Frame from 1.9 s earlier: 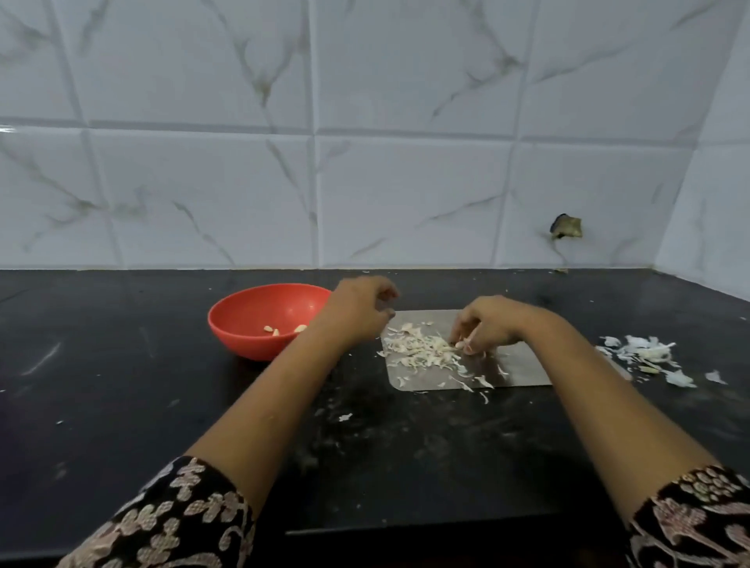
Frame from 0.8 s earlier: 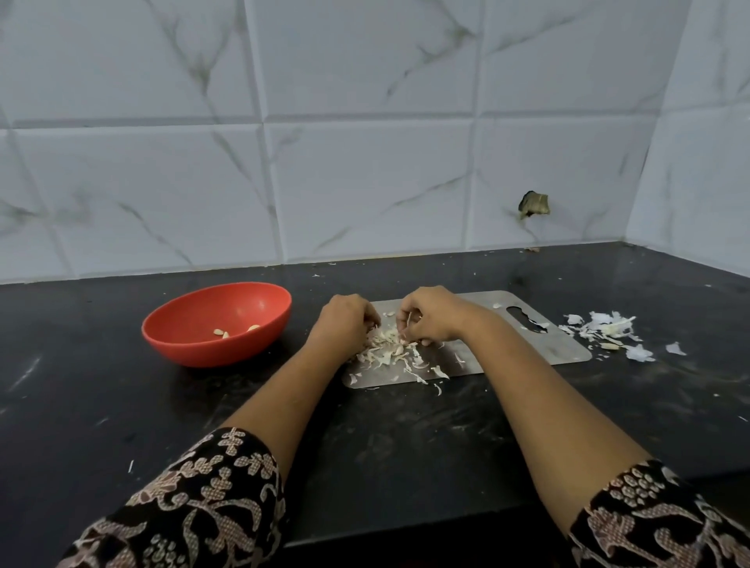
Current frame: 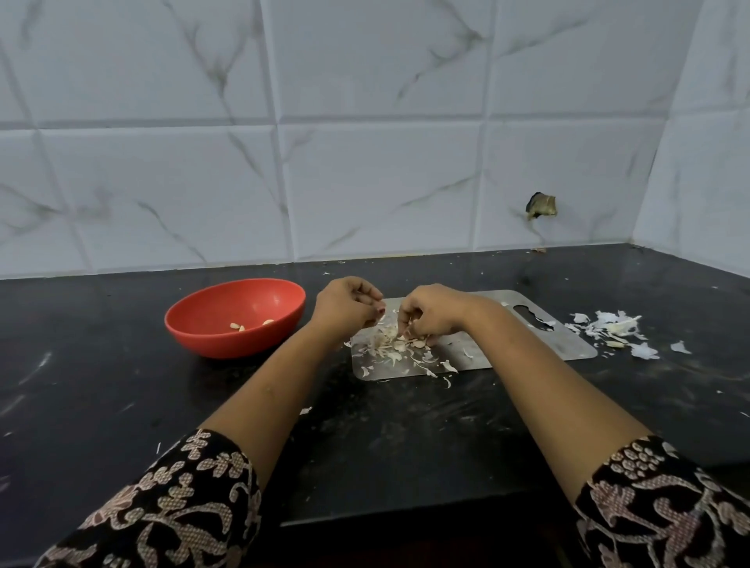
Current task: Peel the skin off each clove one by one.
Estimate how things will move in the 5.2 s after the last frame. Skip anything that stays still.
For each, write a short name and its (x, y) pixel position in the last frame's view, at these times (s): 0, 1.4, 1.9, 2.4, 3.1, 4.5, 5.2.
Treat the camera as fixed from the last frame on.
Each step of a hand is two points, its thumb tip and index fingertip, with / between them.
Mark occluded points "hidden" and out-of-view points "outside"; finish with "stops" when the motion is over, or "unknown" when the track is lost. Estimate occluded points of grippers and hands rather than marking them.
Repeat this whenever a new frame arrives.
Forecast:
small garlic clove: hidden (390, 317) (386, 295) (385, 286) (386, 285) (383, 270) (379, 280)
left hand: (379, 312)/(378, 303) (387, 312)/(382, 307) (381, 296)/(365, 285) (377, 292)/(369, 282) (375, 293)/(386, 304) (375, 276)/(382, 276) (370, 277)/(374, 299)
right hand: (412, 330)/(402, 334) (409, 306)/(411, 302) (386, 296)/(381, 288) (386, 293)/(386, 284) (385, 288)/(382, 288) (388, 271)/(380, 287) (382, 276)/(380, 294)

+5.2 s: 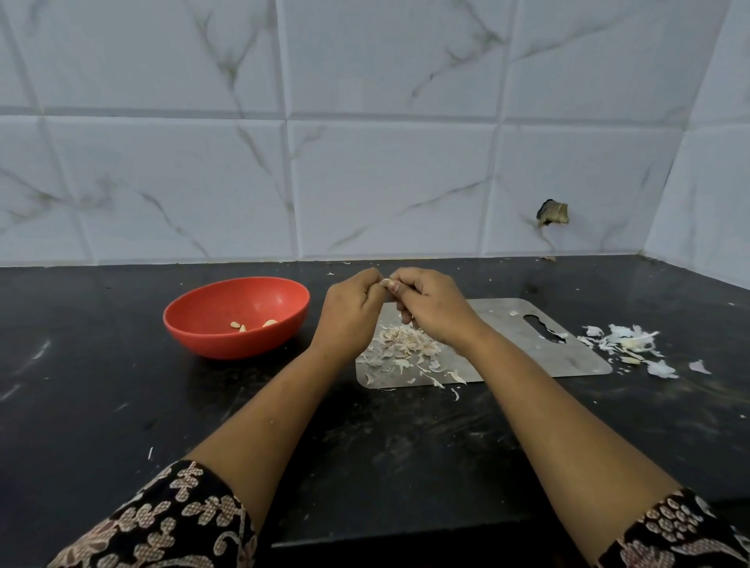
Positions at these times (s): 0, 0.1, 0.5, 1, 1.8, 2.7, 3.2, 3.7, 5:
left hand: (378, 281)/(381, 304) (375, 281)/(380, 300) (391, 307)/(384, 325) (383, 280)/(388, 279) (382, 280)/(386, 282) (379, 273)/(376, 298) (378, 276)/(382, 299) (374, 270)/(383, 291) (383, 272)/(388, 274)
right hand: (391, 280)/(387, 298) (392, 277)/(387, 298) (388, 273)/(384, 292) (395, 279)/(389, 297) (398, 275)/(389, 287) (387, 277)/(381, 294) (388, 281)/(384, 298) (387, 279)/(379, 292) (394, 273)/(393, 279)

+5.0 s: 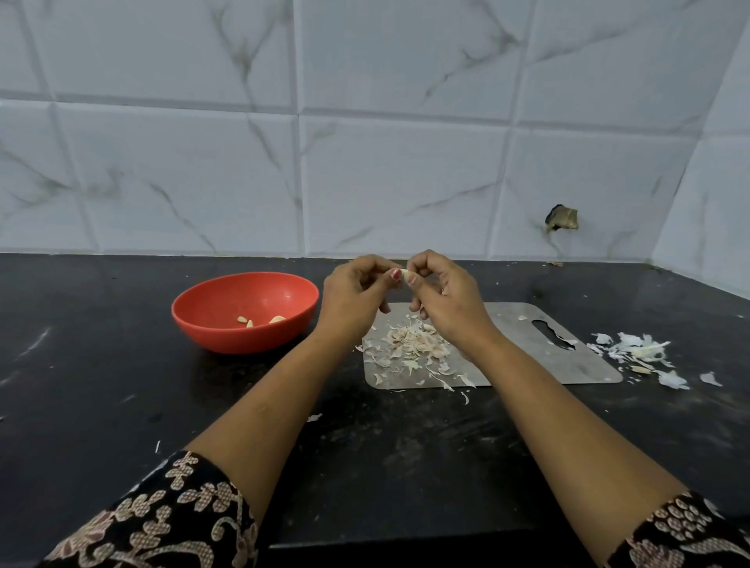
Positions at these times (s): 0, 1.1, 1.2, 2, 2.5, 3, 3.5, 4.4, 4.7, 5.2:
small garlic clove: (403, 274) (392, 292) (392, 292) (407, 292) (405, 292) (402, 291) (404, 292) (401, 297) (397, 293) (396, 292)
left hand: (395, 272)/(400, 274) (384, 283)/(391, 288) (384, 283)/(393, 290) (398, 295)/(407, 283) (404, 296)/(407, 288) (399, 290)/(403, 289) (400, 290)/(398, 297) (397, 288)/(400, 292) (394, 288)/(402, 295) (391, 279)/(394, 284)
right hand: (406, 273)/(405, 279) (407, 321)/(412, 320) (418, 318)/(409, 322) (403, 293)/(407, 294) (404, 286)/(401, 298) (405, 288)/(411, 291) (406, 290)/(401, 294) (408, 297)/(404, 311) (405, 287)/(397, 299) (405, 292)/(397, 308)

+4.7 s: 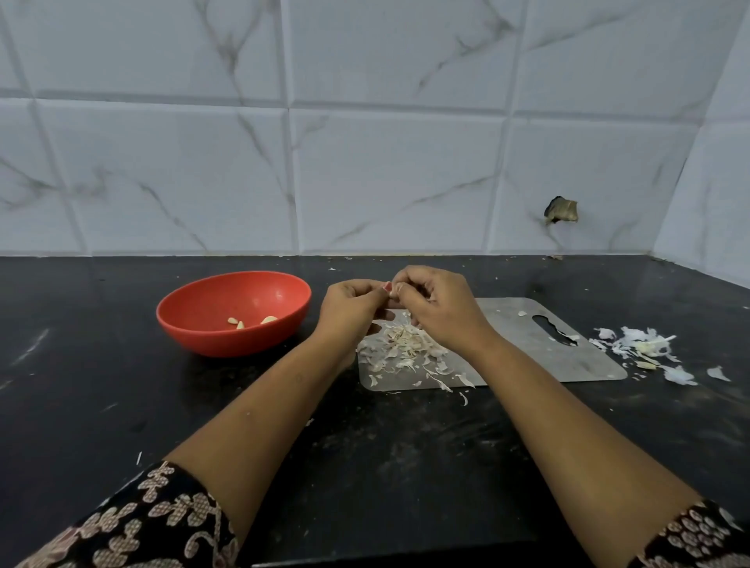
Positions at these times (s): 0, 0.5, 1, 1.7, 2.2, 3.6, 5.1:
left hand: (388, 285)/(397, 293) (385, 277)/(388, 281) (391, 277)/(391, 284) (388, 280)/(388, 289) (385, 277)/(392, 279) (397, 279)/(403, 272) (393, 285)/(402, 283)
right hand: (400, 284)/(391, 297) (400, 289)/(392, 307) (397, 284)/(390, 291) (402, 289)/(396, 294) (397, 286)/(388, 289) (399, 286)/(405, 286) (395, 294)/(405, 289)

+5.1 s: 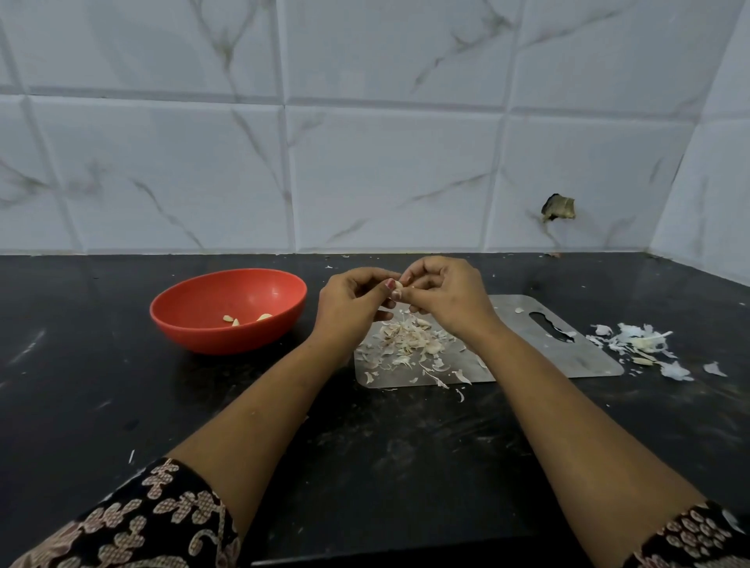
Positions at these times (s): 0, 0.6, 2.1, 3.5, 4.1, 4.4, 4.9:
small garlic clove: (397, 289) (395, 285) (384, 279) (394, 297) (391, 301) (390, 305) (384, 294)
left hand: (389, 282)/(399, 280) (390, 283)/(388, 289) (383, 282)/(386, 275) (387, 292)/(399, 289) (395, 301)/(396, 294) (391, 304)/(391, 300) (382, 297)/(371, 294)
right hand: (392, 291)/(401, 286) (396, 289)/(400, 285) (398, 299)/(394, 302) (399, 291)/(396, 301) (425, 312)/(425, 316) (421, 293)/(432, 310) (390, 300)/(385, 286)

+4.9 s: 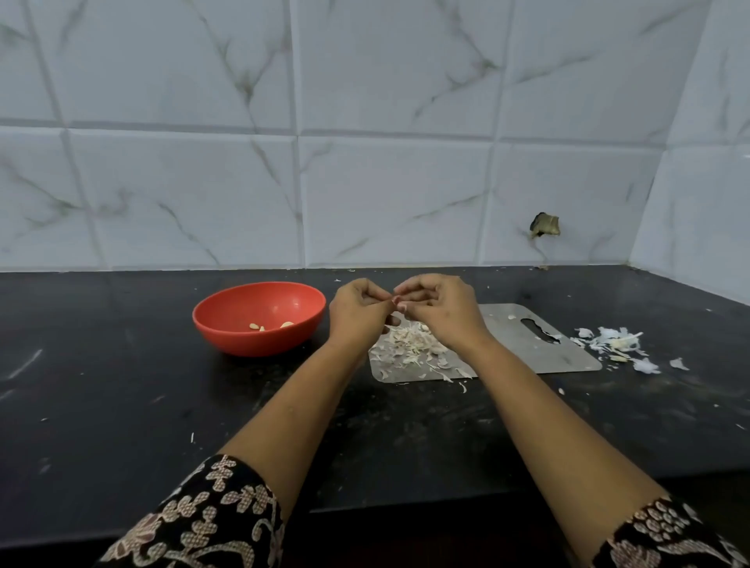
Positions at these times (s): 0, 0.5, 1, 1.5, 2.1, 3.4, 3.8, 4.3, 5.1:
small garlic clove: (396, 302) (399, 310) (398, 315) (397, 319) (397, 325) (398, 320) (403, 318) (398, 310) (368, 304)
left hand: (394, 305)/(385, 302) (395, 308)/(392, 306) (394, 313)/(396, 310) (388, 320)/(394, 318) (393, 323)/(392, 323) (393, 321)/(396, 317) (397, 326)/(404, 314) (391, 319)/(395, 298) (370, 306)/(364, 294)
right hand: (401, 308)/(397, 295) (401, 314)/(398, 301) (408, 318)/(397, 310) (404, 317)/(402, 300) (404, 324)/(406, 295) (399, 321)/(397, 318) (410, 317)/(404, 322) (409, 318)/(403, 320) (374, 304)/(363, 296)

